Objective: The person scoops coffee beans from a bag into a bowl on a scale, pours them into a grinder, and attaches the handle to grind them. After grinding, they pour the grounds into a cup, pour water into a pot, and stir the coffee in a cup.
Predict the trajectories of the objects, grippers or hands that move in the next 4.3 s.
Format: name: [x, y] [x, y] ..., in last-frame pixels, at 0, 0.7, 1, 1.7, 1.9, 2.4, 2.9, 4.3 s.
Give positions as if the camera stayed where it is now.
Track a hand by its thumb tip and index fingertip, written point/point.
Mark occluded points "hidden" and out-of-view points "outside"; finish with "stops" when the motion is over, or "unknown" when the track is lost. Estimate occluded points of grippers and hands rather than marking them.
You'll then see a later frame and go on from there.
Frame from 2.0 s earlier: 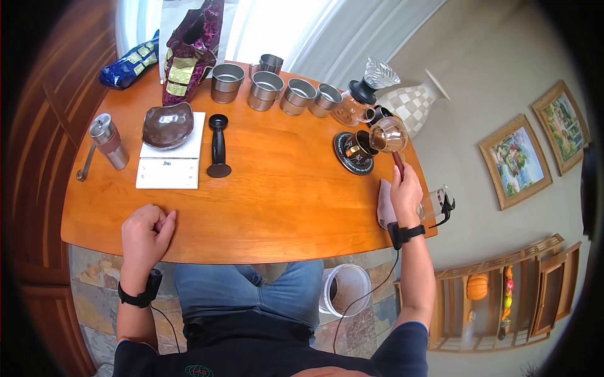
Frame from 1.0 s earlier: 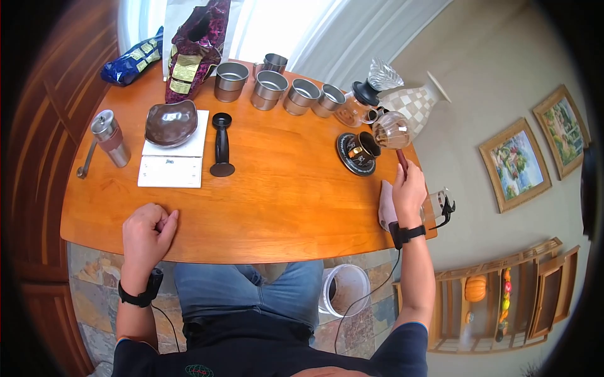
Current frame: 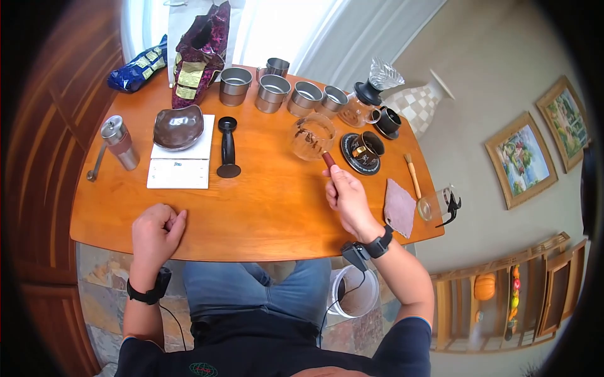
glass pot with red wooden handle: [313, 139] [301, 140] stops
right hand: [335, 165]/[322, 174] [315, 165]/[305, 174] [362, 170]/[369, 165] [380, 146]/[381, 143] [382, 136]/[383, 135] [384, 138]/[385, 139] [387, 141]/[387, 141] [391, 141]/[393, 140]

